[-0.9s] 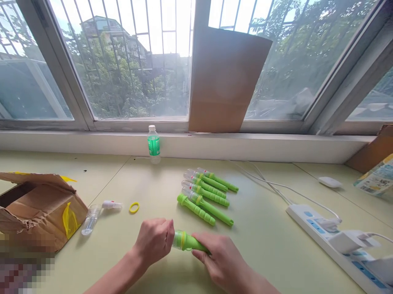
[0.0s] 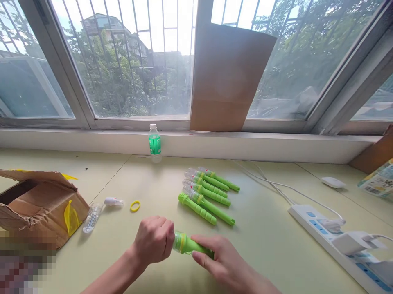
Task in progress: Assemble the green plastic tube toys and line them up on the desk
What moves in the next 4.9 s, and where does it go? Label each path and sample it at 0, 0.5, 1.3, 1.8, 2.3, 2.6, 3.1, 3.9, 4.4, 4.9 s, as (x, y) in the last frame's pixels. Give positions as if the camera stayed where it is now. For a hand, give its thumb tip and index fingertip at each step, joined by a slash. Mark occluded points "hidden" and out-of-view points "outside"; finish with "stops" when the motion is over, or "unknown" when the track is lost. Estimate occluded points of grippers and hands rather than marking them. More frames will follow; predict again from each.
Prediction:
green tube toy with clear cap: (188, 244) (186, 242) (188, 239) (188, 242) (189, 238) (192, 232) (193, 230) (195, 226) (196, 230) (195, 233)
left hand: (172, 224)/(166, 239) (178, 218)/(165, 243) (176, 221)/(169, 238) (177, 221)/(166, 245) (175, 226)/(171, 237) (180, 224)/(175, 228) (177, 222)/(174, 228) (182, 229)/(179, 235) (185, 236)/(191, 228) (191, 251)/(182, 257)
right hand: (194, 251)/(197, 259) (205, 245)/(191, 233) (200, 245)/(191, 237) (200, 247)/(192, 236) (198, 245)/(190, 237) (204, 239)/(195, 231) (202, 244)/(198, 242) (205, 234)/(199, 222) (206, 230)/(203, 235) (203, 233)/(206, 242)

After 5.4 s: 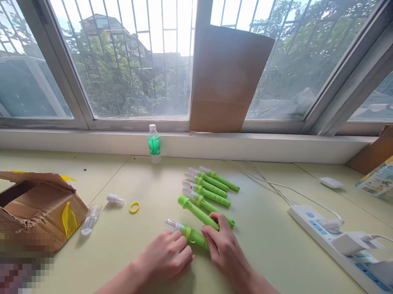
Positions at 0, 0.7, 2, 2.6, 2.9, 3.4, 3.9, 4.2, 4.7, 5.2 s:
green tube without cap: (199, 213) (200, 215) (191, 221) (192, 221) (192, 221) (193, 223) (194, 230) (195, 232) stops
yellow plastic ring: (134, 207) (134, 207) (167, 203) (166, 203) (169, 206) (170, 209) (176, 215) (178, 218) stops
left hand: (192, 255)/(184, 259) (186, 241)/(191, 228) (162, 210)/(168, 203) (164, 209)/(166, 211) (168, 209)/(171, 209) (174, 214)/(172, 207) (179, 221)/(174, 220) (180, 224)/(176, 225) (185, 236)/(176, 227) (183, 234)/(175, 229)
right hand: (208, 232)/(204, 236) (212, 235)/(203, 230) (205, 240)/(198, 243) (206, 240)/(199, 244) (206, 241)/(201, 247) (205, 242)/(196, 244) (206, 240)/(195, 223) (204, 244)/(195, 225) (206, 248)/(197, 227) (206, 247)/(196, 226)

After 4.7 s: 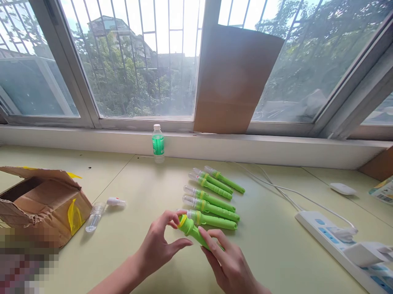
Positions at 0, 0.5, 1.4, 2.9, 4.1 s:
green tube without cap: (199, 235) (199, 236) (201, 240) (201, 242) (201, 245)
yellow plastic ring: (182, 221) (182, 222) (183, 222) (186, 225) (188, 229)
left hand: (189, 238)/(179, 228) (187, 236)/(178, 230) (190, 238)/(177, 230) (185, 237)/(182, 235) (189, 242)/(186, 239)
right hand: (209, 251)/(200, 229) (209, 250)/(199, 228) (205, 251)/(198, 232) (199, 249)/(198, 244) (199, 250)/(199, 255)

